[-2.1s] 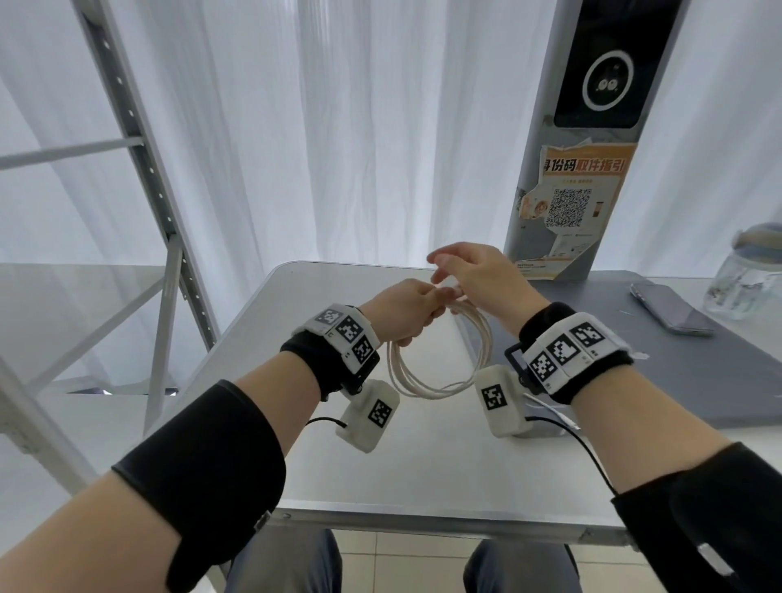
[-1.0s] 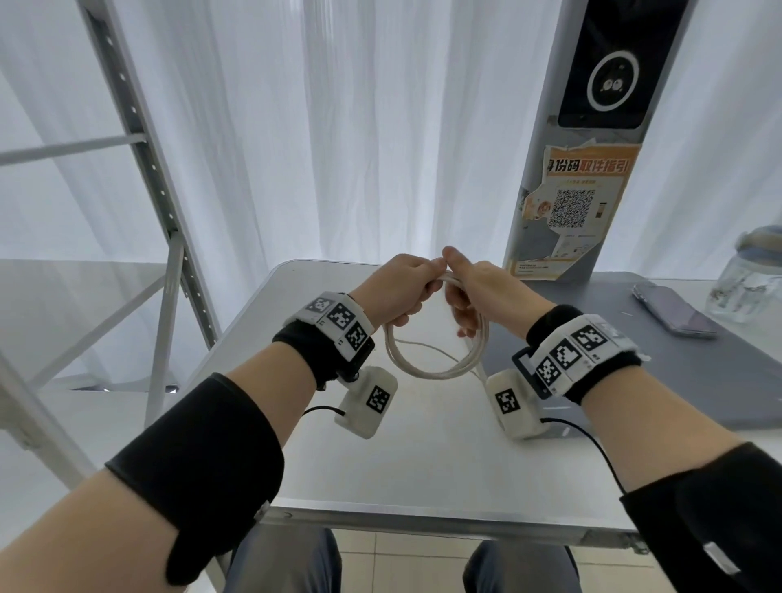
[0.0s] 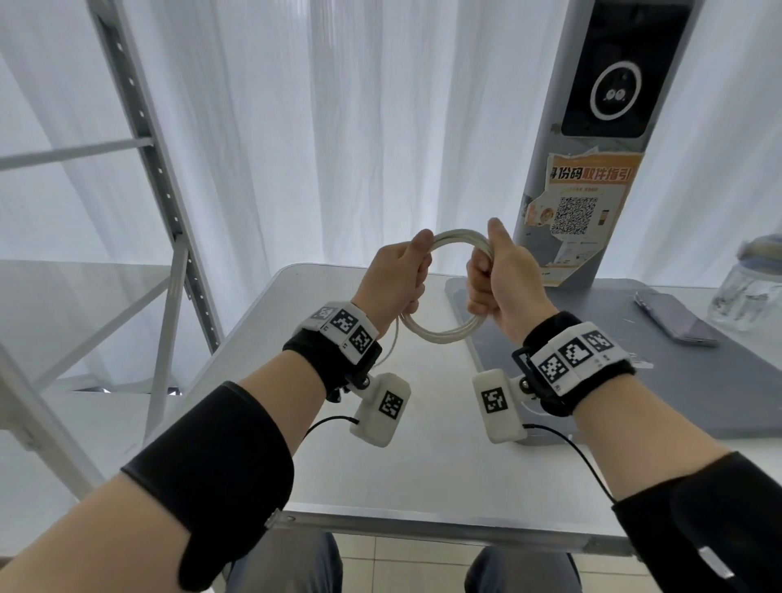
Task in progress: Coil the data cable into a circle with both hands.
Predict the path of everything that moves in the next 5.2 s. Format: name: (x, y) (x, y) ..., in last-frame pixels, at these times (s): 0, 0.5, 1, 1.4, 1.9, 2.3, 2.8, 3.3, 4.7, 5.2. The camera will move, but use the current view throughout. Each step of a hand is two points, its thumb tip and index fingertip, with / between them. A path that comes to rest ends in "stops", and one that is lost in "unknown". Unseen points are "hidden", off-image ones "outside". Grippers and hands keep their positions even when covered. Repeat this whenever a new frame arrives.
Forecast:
white data cable: (447, 286) (445, 296) (451, 314) (456, 284) (457, 320) (458, 295) (466, 275) (464, 262) (451, 266) (455, 298)
left hand: (428, 229)/(415, 270) (428, 232)/(419, 271) (447, 239)/(438, 279) (431, 242)/(416, 279) (456, 256)/(440, 296) (444, 240)/(427, 280) (435, 222)/(425, 261) (419, 220)/(412, 260) (415, 225)/(411, 264) (434, 241)/(426, 281)
right hand: (495, 220)/(487, 264) (460, 223)/(449, 253) (463, 234)/(466, 270) (496, 233)/(496, 261) (456, 249)/(463, 283) (481, 227)/(482, 257) (510, 215)/(486, 249) (526, 207)/(502, 248) (493, 238)/(495, 273) (462, 227)/(472, 265)

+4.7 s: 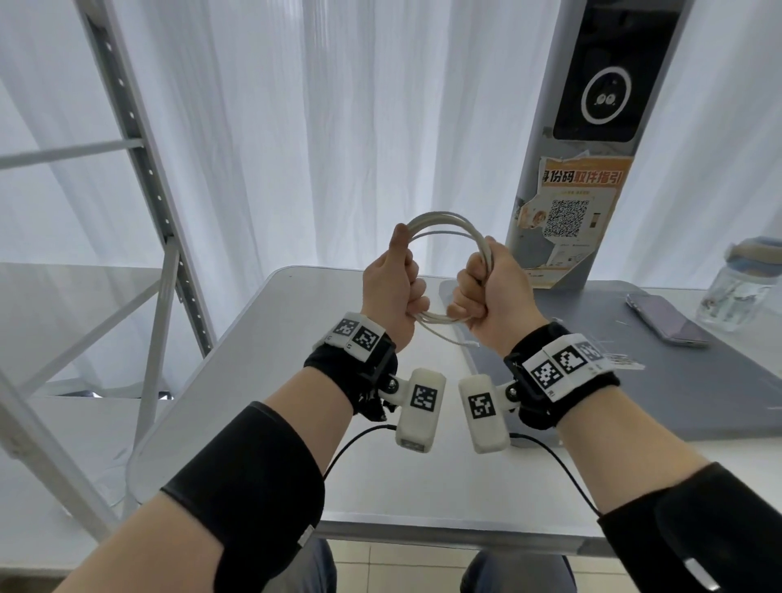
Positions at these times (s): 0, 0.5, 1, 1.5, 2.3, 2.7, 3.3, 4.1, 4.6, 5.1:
white data cable: (445, 269) (448, 301) (442, 309) (450, 316) (397, 254) (384, 267) (411, 277) (450, 251) (462, 291) (443, 332)
left hand: (409, 228)/(405, 267) (428, 244)/(420, 284) (418, 255)/(415, 283) (441, 247)/(431, 285) (353, 243)/(357, 263) (334, 259)/(353, 275) (358, 246)/(377, 276) (431, 262)/(450, 280) (433, 286)/(430, 302) (422, 263)/(410, 301)
right hand: (486, 241)/(488, 276) (456, 230)/(466, 268) (466, 258)/(454, 278) (451, 247)/(465, 275) (424, 306)/(418, 322) (419, 303)/(411, 305) (422, 310)/(420, 313) (440, 290)/(428, 291) (471, 272)/(478, 280) (457, 269)/(464, 315)

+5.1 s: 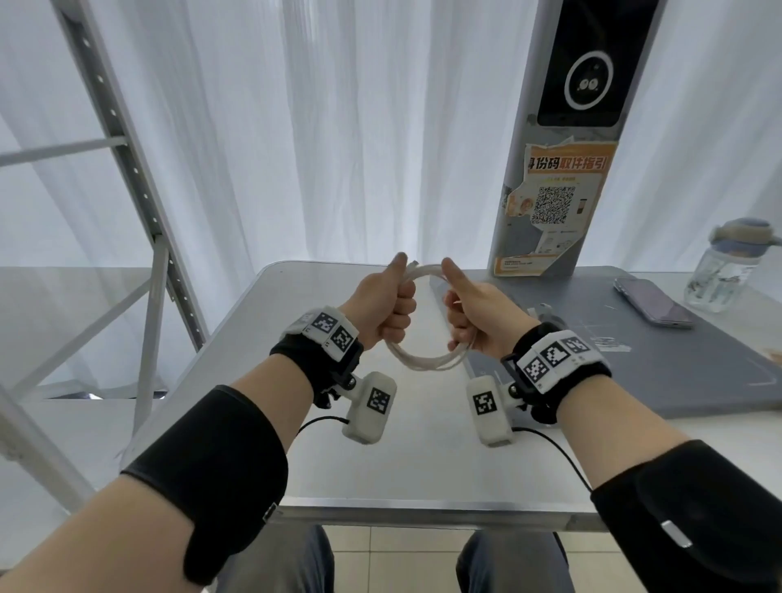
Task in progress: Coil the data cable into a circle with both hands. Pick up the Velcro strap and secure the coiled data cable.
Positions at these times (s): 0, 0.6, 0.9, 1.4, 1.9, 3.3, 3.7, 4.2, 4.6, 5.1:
white data cable: (429, 319) (427, 349) (430, 342) (446, 344) (404, 316) (383, 337) (386, 336) (392, 322) stops
gray Velcro strap: (545, 314) (545, 314) (545, 314) (490, 289) (435, 264) (392, 315) (399, 322) (389, 321) (386, 316) (381, 309)
left hand: (407, 252)/(395, 290) (420, 289)/(418, 316) (428, 277)/(424, 305) (428, 299)/(431, 311) (373, 281)/(383, 296) (382, 280)/(387, 313) (390, 278)/(390, 316) (375, 278)/(379, 288) (380, 282)/(375, 287) (380, 281)/(372, 292)
right hand: (441, 256)/(450, 302) (430, 285)/(430, 309) (443, 281)/(450, 300) (528, 300)/(530, 305) (450, 263)/(441, 256) (394, 297)/(387, 304) (393, 296)/(388, 310) (387, 309)/(384, 317) (390, 311)/(387, 316) (400, 301)/(396, 308)

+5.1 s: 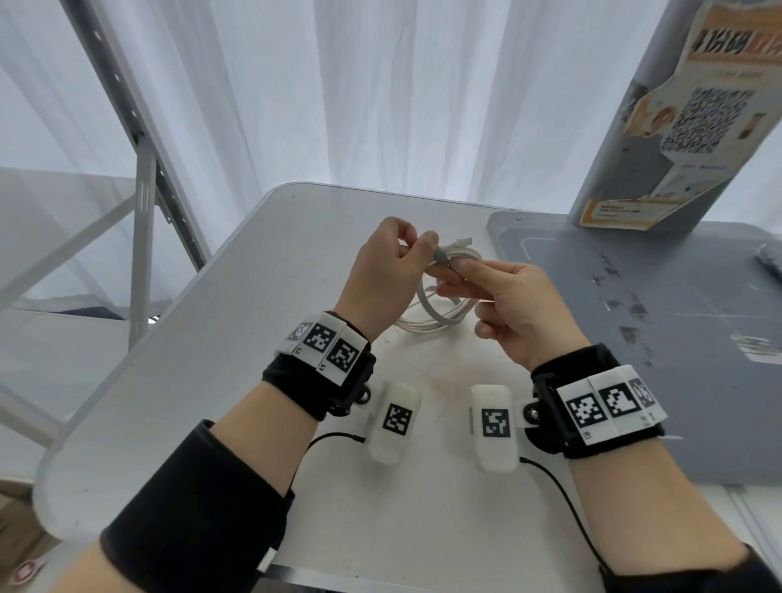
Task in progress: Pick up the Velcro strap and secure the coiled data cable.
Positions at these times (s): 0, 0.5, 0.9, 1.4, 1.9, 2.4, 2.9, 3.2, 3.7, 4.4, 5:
white data cable: (437, 293) (443, 298) (450, 302) (421, 290) (423, 285) (419, 290) (432, 304) (438, 307) (412, 290) (430, 306) (408, 285)
gray Velcro strap: (434, 281) (443, 286) (479, 244) (442, 263) (432, 253) (421, 251) (451, 273) (452, 242) (404, 237) (462, 244) (440, 277)
left hand: (431, 227)/(416, 244) (448, 240)/(427, 254) (456, 247)/(432, 261) (407, 221)/(390, 235) (399, 222)/(378, 238) (396, 224)/(373, 235) (429, 231)/(409, 241) (427, 236)/(401, 244) (388, 223)/(365, 235) (418, 234)/(391, 245) (378, 224)/(358, 232)
right hand: (457, 262)/(449, 270) (467, 241)/(458, 253) (466, 245)/(460, 249) (441, 261)/(428, 248) (420, 271)/(416, 269) (421, 285)/(421, 299) (433, 264)/(429, 259) (463, 225)/(457, 233) (446, 257)/(436, 299) (475, 244)/(475, 239) (453, 268)/(444, 286)

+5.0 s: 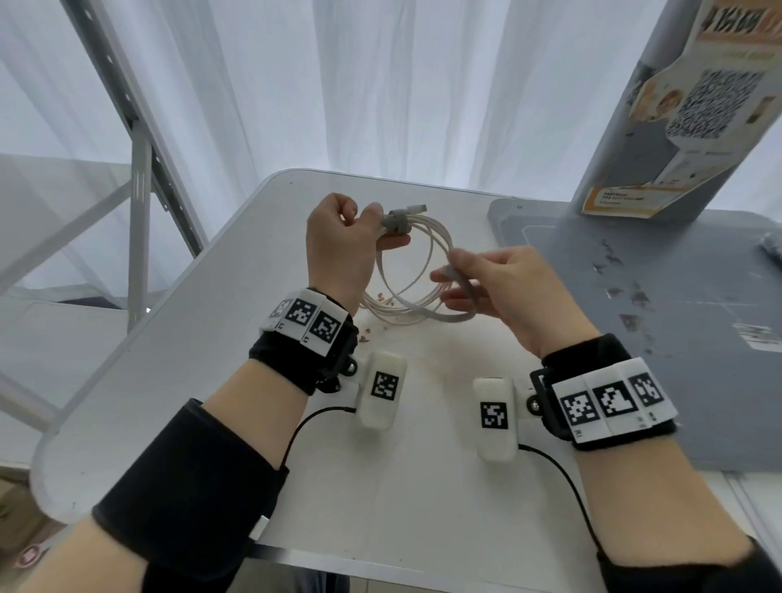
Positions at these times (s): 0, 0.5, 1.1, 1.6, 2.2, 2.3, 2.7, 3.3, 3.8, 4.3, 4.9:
white data cable: (407, 271) (437, 291) (440, 300) (441, 310) (431, 289) (425, 286) (415, 281) (412, 282) (413, 266) (439, 269) (442, 278)
gray Velcro strap: (440, 263) (446, 252) (453, 254) (454, 263) (449, 236) (437, 231) (420, 228) (421, 235) (428, 283) (424, 261) (429, 271)
left hand: (376, 209)/(357, 216) (428, 220)/(397, 230) (444, 225)/(413, 234) (446, 232)/(432, 237) (411, 216)/(403, 216) (399, 207)/(390, 210) (380, 204)/(370, 208) (373, 205)/(363, 210) (364, 199)/(351, 205) (418, 217)/(404, 215) (431, 241)/(452, 239)
right hand: (453, 254)/(444, 272) (469, 212)/(448, 260) (467, 228)/(457, 242) (472, 223)/(465, 231) (464, 212)/(462, 211) (456, 221)/(450, 222) (446, 240)/(434, 238) (451, 237)/(431, 243) (426, 275)/(403, 279) (456, 232)/(430, 239) (461, 228)/(434, 238)

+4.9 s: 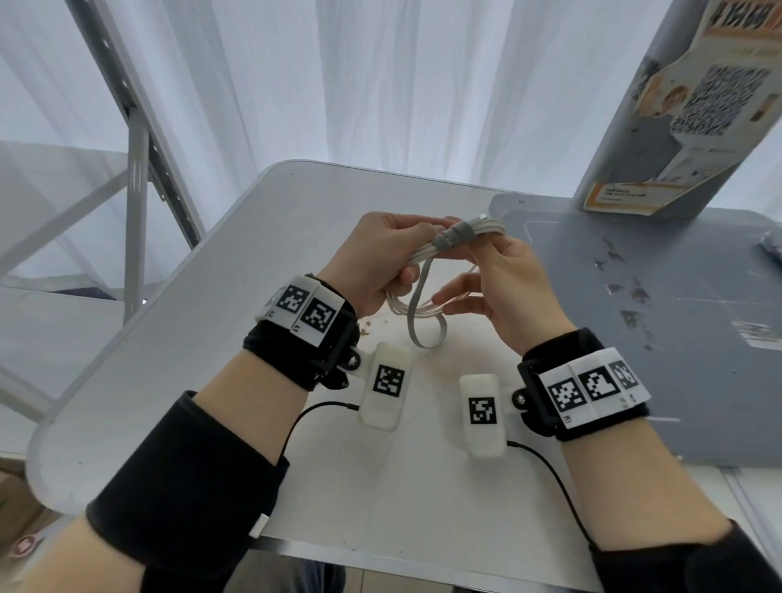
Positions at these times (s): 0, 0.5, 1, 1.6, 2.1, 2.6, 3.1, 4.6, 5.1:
white data cable: (444, 271) (441, 270) (438, 278) (439, 285) (445, 296) (442, 298) (449, 299) (445, 283) (431, 242)
gray Velcro strap: (430, 264) (439, 267) (433, 252) (453, 249) (464, 250) (465, 248) (468, 248) (437, 230) (428, 265)
left hand: (433, 233)/(454, 231) (430, 220)/(444, 209) (427, 216)/(439, 203) (437, 221)/(453, 214) (441, 236)/(459, 228) (455, 230)/(441, 253) (457, 223)/(460, 267) (456, 226)/(468, 241) (424, 194)/(429, 212)
right hand: (463, 221)/(436, 231) (456, 243)/(454, 274) (474, 208)/(472, 231) (472, 228)/(463, 244) (460, 222)/(463, 227) (460, 218)/(461, 222) (468, 217)/(468, 219) (430, 264)/(432, 244) (428, 265)/(421, 264)

